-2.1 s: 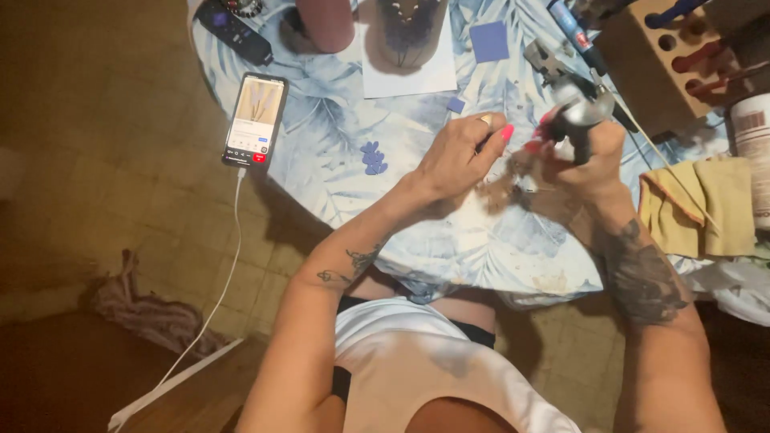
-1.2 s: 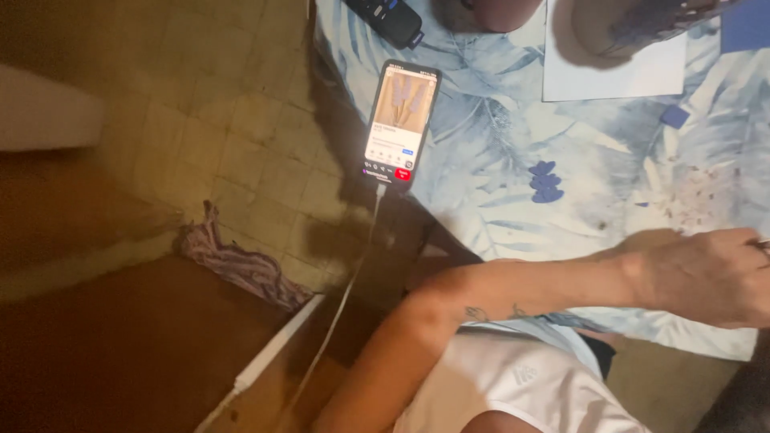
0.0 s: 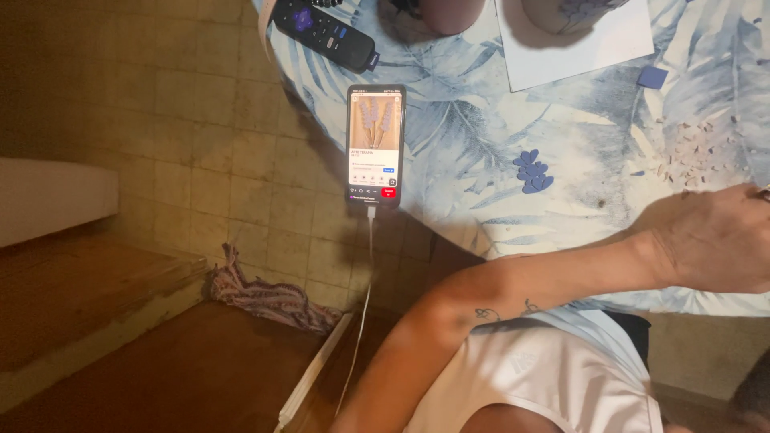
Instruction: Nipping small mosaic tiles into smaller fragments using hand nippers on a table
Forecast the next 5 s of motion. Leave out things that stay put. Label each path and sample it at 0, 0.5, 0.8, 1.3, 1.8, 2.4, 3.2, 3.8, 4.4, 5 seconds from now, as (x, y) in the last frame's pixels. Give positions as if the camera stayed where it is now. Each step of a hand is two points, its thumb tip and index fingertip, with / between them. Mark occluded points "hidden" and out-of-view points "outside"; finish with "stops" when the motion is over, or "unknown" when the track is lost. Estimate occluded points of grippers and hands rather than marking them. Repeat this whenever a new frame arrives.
left hand: (768, 243)/(753, 261) outside outside outside outside outside outside outside outside outside

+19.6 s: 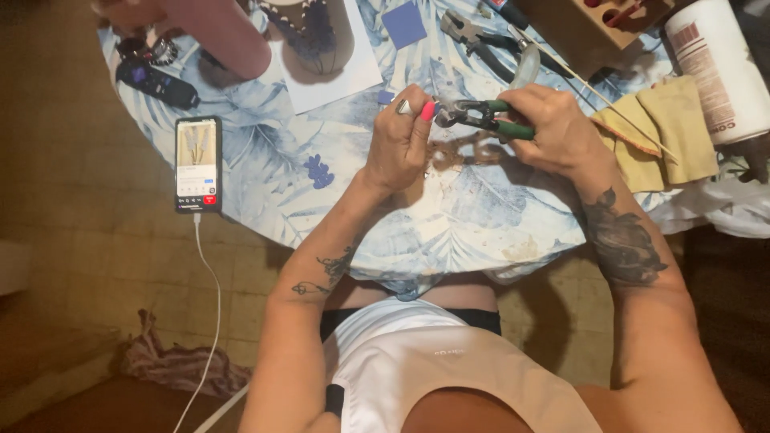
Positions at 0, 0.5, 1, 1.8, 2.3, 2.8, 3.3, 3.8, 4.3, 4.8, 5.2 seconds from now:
right hand: (508, 124)/(499, 105) (504, 121)/(499, 108) (508, 119)/(507, 112) (505, 123)/(498, 111) (499, 126)/(507, 120) (510, 122)/(501, 105) stops

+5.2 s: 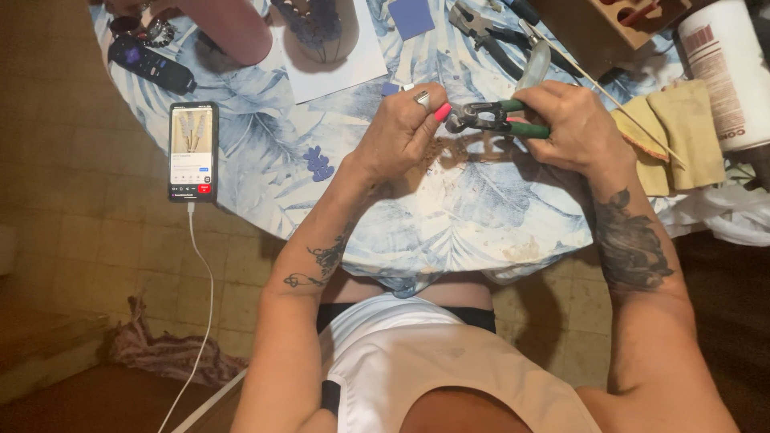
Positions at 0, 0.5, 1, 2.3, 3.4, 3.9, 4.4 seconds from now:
green-handled tile nippers: (493, 117) (495, 119) (496, 118) (561, 85) (568, 149) (553, 146) (477, 159)
small blue square tile piece: (390, 89) (390, 89) (390, 89) hidden hidden (398, 148) (414, 156)
left hand: (445, 107)/(433, 125) (445, 108)/(430, 126) (445, 108)/(433, 127) (422, 92)/(409, 93) (372, 95)/(382, 85) (398, 144)/(396, 131) (406, 151)/(407, 132)
right hand: (529, 128)/(516, 103) (525, 126)/(518, 105) (524, 119)/(530, 115) (547, 104)/(536, 82) (518, 172)/(511, 163) (514, 168)/(506, 160) (486, 187)/(488, 159)

